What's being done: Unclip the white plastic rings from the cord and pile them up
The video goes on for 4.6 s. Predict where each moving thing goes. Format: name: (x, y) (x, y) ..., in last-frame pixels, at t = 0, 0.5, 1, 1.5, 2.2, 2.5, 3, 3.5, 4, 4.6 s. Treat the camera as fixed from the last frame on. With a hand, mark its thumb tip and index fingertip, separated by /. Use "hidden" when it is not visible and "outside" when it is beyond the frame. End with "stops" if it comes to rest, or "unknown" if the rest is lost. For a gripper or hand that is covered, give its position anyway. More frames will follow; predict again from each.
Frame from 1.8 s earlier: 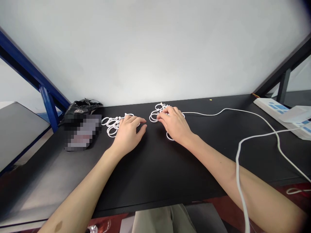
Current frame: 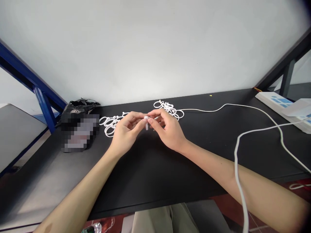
white plastic ring: (170, 133) (170, 133) (170, 133) (161, 128) (146, 121) (149, 121) (149, 123) (150, 127) (129, 114) hidden
left hand: (148, 120)/(147, 119) (149, 122)/(147, 122) (135, 119)/(134, 112) (134, 119)/(132, 114) (143, 122)/(146, 118) (151, 129)/(149, 118) (153, 130)/(148, 119) (148, 121)/(147, 122) (136, 117)/(132, 107) (142, 122)/(142, 120)
right hand: (148, 120)/(147, 118) (149, 119)/(149, 123) (162, 108)/(161, 111) (160, 127)/(166, 129) (148, 124)/(149, 126) (149, 121)/(152, 118) (149, 119)/(149, 121) (147, 121)/(150, 125) (162, 109)/(160, 113) (159, 119)/(161, 122)

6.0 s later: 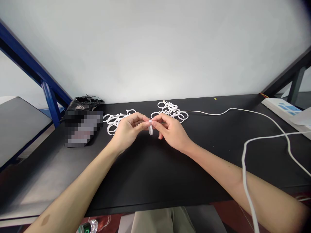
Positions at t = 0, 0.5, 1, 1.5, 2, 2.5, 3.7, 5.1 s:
white plastic ring: (151, 128) (150, 129) (150, 130) (138, 115) hidden hidden hidden hidden
white plastic ring: (155, 115) (155, 115) (155, 115) (155, 115) (156, 120) (146, 127) (152, 129) (155, 129)
left hand: (152, 122)/(149, 122) (153, 123)/(150, 124) (153, 124)/(150, 125) (142, 119)/(140, 112) (146, 123)/(147, 119) (144, 120)/(147, 120) (152, 125)/(151, 125) (154, 123)/(151, 125)
right hand: (152, 122)/(152, 125) (152, 124)/(154, 128) (152, 125)/(156, 130) (157, 121)/(157, 117) (157, 124)/(158, 125) (152, 123)/(152, 117) (151, 125)/(151, 125) (153, 123)/(153, 126)

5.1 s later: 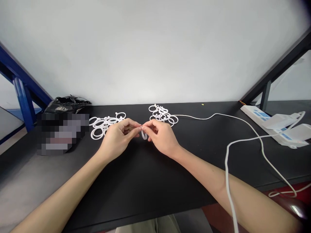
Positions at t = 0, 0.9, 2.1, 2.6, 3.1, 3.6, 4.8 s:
white plastic ring: hidden (155, 118) (147, 115) (134, 123) (139, 129) (141, 132) hidden
left hand: (143, 127)/(140, 129) (126, 122)/(124, 116) (137, 124)/(138, 124) (134, 121)/(135, 121) (138, 126)/(140, 127) (140, 126)/(142, 127) (128, 121)/(127, 116)
right hand: (143, 127)/(142, 130) (160, 119)/(160, 117) (150, 119)/(148, 121) (149, 121)/(147, 117) (144, 126)/(142, 126) (143, 125)/(144, 130) (159, 116)/(158, 111)

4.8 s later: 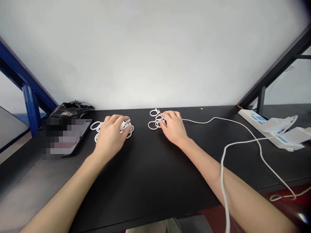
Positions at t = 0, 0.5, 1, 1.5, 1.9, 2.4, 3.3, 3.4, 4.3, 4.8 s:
white plastic ring: (153, 126) (158, 124) (142, 123) (142, 132) (142, 136) (145, 139) (121, 126) hidden hidden hidden
white plastic ring: hidden hidden hidden hidden hidden hidden hidden hidden (152, 129) (155, 122)
white plastic ring: hidden hidden hidden hidden hidden hidden (156, 129) (155, 128) (148, 134) (153, 137)
left hand: (130, 125)/(129, 120) (135, 127)/(134, 125) (138, 124)/(138, 124) (139, 128)/(140, 129) (142, 130)/(143, 131) (145, 132)/(143, 135) (127, 124)/(126, 120) (128, 124)/(128, 121) (143, 137)/(143, 138) (147, 140)/(148, 140)
right hand: (160, 120)/(159, 116) (161, 122)/(160, 123) (148, 128)/(144, 129) (145, 129)/(144, 126) (145, 128)/(145, 132) (142, 130)/(146, 135) (160, 119)/(159, 123) (153, 128)/(156, 130) (154, 123)/(156, 131) (160, 112)/(158, 120)

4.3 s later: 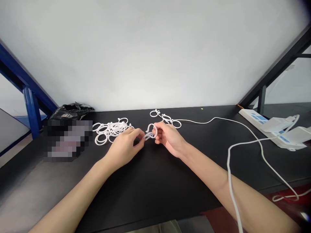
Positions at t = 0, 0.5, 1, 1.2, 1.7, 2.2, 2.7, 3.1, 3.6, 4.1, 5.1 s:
white plastic ring: (152, 130) (155, 123) (148, 127) (149, 127) (146, 132) (146, 136) (147, 137) (113, 120) hidden hidden hidden
white plastic ring: (148, 136) (153, 139) (155, 143) (155, 143) (155, 143) (155, 143) (155, 143) (155, 143) (147, 146) (145, 143) (148, 133)
left hand: (143, 139)/(143, 139) (147, 142)/(148, 141) (143, 130)/(142, 127) (144, 130)/(143, 125) (144, 130)/(141, 129) (142, 131)/(141, 135) (143, 132)/(143, 135) (114, 117)/(114, 118) (120, 123)/(119, 120) (125, 128)/(120, 116) (149, 136)/(147, 133)
right hand: (154, 125)/(156, 132) (160, 113)/(158, 122) (151, 123)/(150, 131) (150, 124)/(151, 134) (149, 128)/(146, 126) (146, 131)/(146, 136) (146, 130)/(146, 135) (149, 131)/(153, 132) (155, 148)/(147, 142) (150, 142)/(146, 139) (146, 133)/(146, 132)

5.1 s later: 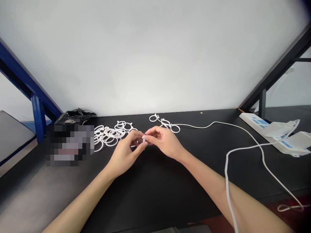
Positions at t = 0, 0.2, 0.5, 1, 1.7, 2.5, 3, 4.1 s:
white plastic ring: hidden hidden hidden hidden (168, 120) (142, 135) (142, 138) (129, 133)
left hand: (147, 141)/(145, 138) (144, 138)/(143, 142) (144, 138)/(142, 144) (146, 141)/(144, 137) (134, 136)/(135, 132) (147, 141)/(143, 135) (142, 136)/(143, 137) (134, 135)/(132, 129)
right hand: (144, 138)/(144, 137) (145, 137)/(145, 140) (145, 139)/(145, 142) (146, 134)/(146, 137) (170, 124)/(169, 125) (148, 134)/(145, 129) (142, 136)/(144, 137) (147, 133)/(148, 132)

